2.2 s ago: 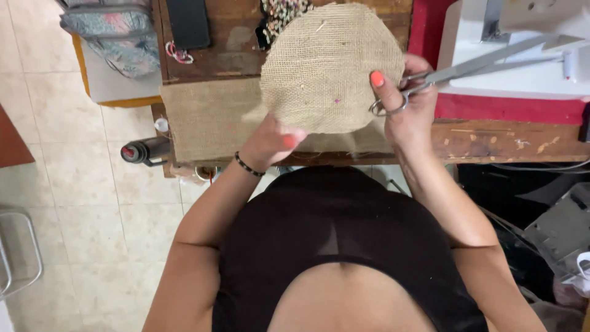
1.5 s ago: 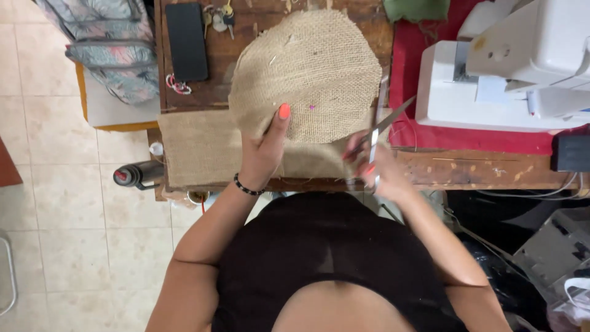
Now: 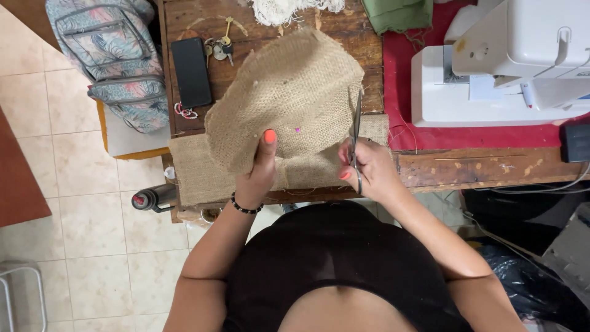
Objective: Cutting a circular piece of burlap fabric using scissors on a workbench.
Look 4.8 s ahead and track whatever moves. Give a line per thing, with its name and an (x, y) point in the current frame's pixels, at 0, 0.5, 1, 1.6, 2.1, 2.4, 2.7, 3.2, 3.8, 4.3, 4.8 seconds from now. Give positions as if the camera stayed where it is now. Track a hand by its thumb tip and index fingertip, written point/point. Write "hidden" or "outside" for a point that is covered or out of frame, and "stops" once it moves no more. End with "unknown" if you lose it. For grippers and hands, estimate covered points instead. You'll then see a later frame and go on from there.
round burlap piece: (284, 96) (284, 97) (281, 94) (288, 90) (295, 101) (293, 92) (292, 93) (296, 88) (299, 96) (294, 94) (273, 68)
large metal scissors: (356, 140) (360, 140) (359, 139) (364, 138) (369, 131) (367, 134) (367, 130) (372, 130) (375, 124) (373, 127) (411, 139)
left hand: (275, 138)/(271, 131) (280, 134)/(265, 118) (273, 133)/(253, 112) (270, 126)/(268, 118) (272, 130)/(274, 125) (267, 127)/(272, 123) (262, 122)/(268, 119) (263, 119)/(270, 119) (259, 119)/(268, 124) (253, 111)/(262, 108) (242, 93)/(249, 80)
right hand: (339, 175)/(341, 162) (341, 174)/(347, 164) (340, 173)/(346, 166) (338, 165)/(350, 163) (347, 168)/(355, 159) (342, 162)/(353, 162) (345, 165)/(354, 159) (345, 159)/(357, 158) (352, 158)/(364, 154) (353, 167)/(363, 159) (379, 175)/(381, 166)

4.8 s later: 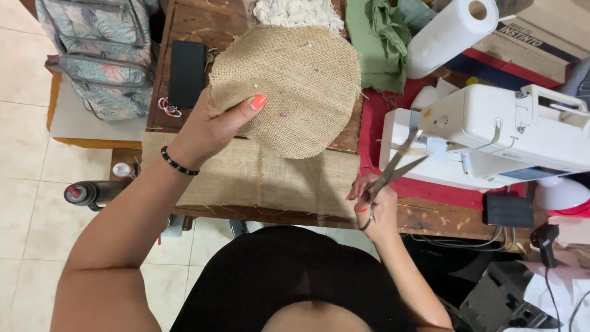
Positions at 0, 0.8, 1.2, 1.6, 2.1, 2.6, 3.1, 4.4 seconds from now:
round burlap piece: (287, 89) (305, 118) (303, 110) (305, 118) (294, 99) (297, 104) (296, 98) (305, 110)
large metal scissors: (384, 178) (358, 163) (357, 164) (361, 159) (360, 157) (354, 154) (356, 157) (367, 150)
left hand: (252, 103)/(261, 94) (272, 125)/(282, 130) (271, 116)/(280, 121) (269, 110)/(276, 114) (264, 102)/(270, 108) (274, 106)/(260, 115) (270, 96)/(236, 107) (283, 105)/(266, 113)
right hand: (355, 205)/(354, 198) (335, 190)/(337, 187) (331, 186)/(339, 192) (337, 186)/(346, 182) (337, 190)/(342, 184) (330, 181)/(339, 179) (337, 183)/(344, 185) (345, 178)/(352, 180)

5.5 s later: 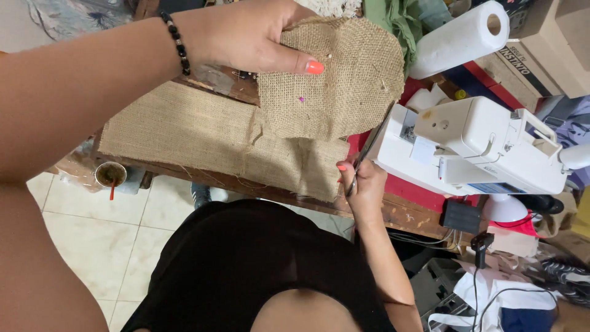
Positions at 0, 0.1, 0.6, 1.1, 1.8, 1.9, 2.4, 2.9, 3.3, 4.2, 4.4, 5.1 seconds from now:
round burlap piece: (330, 78) (329, 78) (329, 84) (326, 76) (321, 87) (322, 86) (321, 98) (324, 99) (318, 86) (315, 108) (310, 108) (305, 124)
large metal scissors: (367, 148) (366, 148) (369, 147) (357, 153) (362, 142) (362, 143) (368, 140) (365, 145) (361, 150) (360, 153) (358, 154) (356, 160)
left hand: (322, 69)/(330, 49) (322, 69)/(328, 48) (321, 76)/(323, 62) (325, 68)/(324, 39) (318, 81)/(324, 68) (319, 78)/(324, 59) (322, 91)/(324, 81) (324, 94)/(321, 62) (318, 85)/(335, 42) (317, 106)/(328, 91) (311, 106)/(333, 96) (309, 123)/(331, 116)
right hand: (341, 165)/(344, 174) (340, 167)/(343, 175) (347, 166)/(347, 175) (342, 175)/(341, 176) (341, 163)/(341, 170) (340, 162)/(341, 171) (347, 160)/(346, 168) (347, 164)/(344, 169) (341, 169)/(341, 176) (341, 172)/(341, 175) (335, 172)/(339, 185) (339, 183)/(341, 181)

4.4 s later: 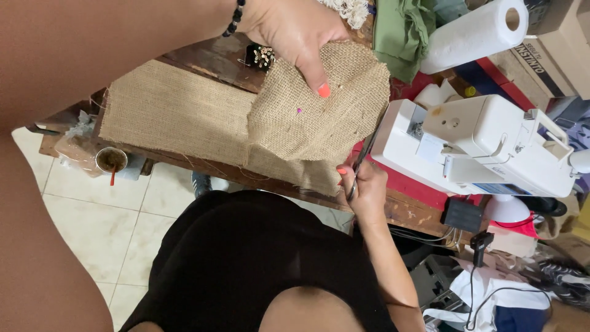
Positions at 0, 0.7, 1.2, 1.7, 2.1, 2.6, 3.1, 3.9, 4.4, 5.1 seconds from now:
round burlap piece: (320, 101) (314, 117) (315, 123) (317, 126) (308, 115) (309, 130) (309, 114) (316, 110) (318, 108) (315, 117)
large metal scissors: (365, 150) (364, 156) (364, 158) (365, 159) (367, 153) (415, 118) (390, 144) (354, 147) (359, 140) (363, 143)
left hand: (322, 99)/(345, 90) (319, 117)/(342, 110) (320, 123)/(345, 116) (323, 125)/(343, 123) (312, 120)/(334, 111) (318, 112)/(337, 90) (274, 124)/(280, 113) (296, 116)/(295, 100) (295, 118)/(295, 99) (288, 121)/(292, 110)
right hand: (341, 168)/(344, 181) (345, 180)/(347, 177) (348, 176)/(348, 179) (348, 176)/(347, 181) (340, 176)/(343, 180) (351, 126)/(360, 141) (335, 135)/(349, 128) (332, 170)/(326, 165) (332, 164)/(328, 171) (338, 169)/(343, 166)

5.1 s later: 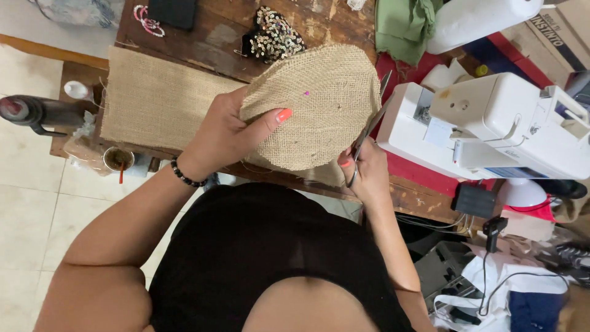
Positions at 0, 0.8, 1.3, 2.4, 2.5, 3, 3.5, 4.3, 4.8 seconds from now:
large metal scissors: (366, 131) (366, 138) (366, 137) (363, 139) (364, 137) (364, 140) (366, 142) stops
left hand: (284, 113)/(288, 101) (279, 109)/(287, 94) (277, 106)/(284, 97) (277, 103)/(281, 103) (277, 106)/(277, 110) (274, 106)/(271, 112) (277, 102)/(279, 103) (277, 99)/(258, 102) (280, 98)/(254, 99)
right hand: (340, 159)/(347, 155) (342, 167)/(342, 162) (337, 162)/(343, 168) (337, 163)/(337, 174) (340, 163)/(341, 172) (341, 166)/(340, 172) (346, 170)/(346, 170) (348, 178)/(345, 172) (342, 168)/(341, 175)

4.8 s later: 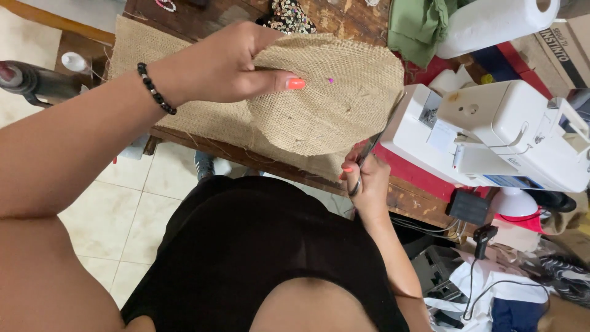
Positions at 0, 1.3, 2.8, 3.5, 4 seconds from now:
round burlap piece: (325, 94) (321, 89) (309, 90) (306, 101) (310, 138)
large metal scissors: (373, 142) (372, 136) (370, 129) (393, 121) (374, 162)
left hand: (297, 85)/(270, 83) (294, 76)/(252, 62) (287, 80)/(268, 67) (292, 106)/(297, 96) (285, 136)/(284, 132)
right hand: (349, 162)/(346, 170) (352, 160)/(351, 163) (350, 160)/(348, 163) (342, 118)/(350, 111) (339, 153)/(346, 147)

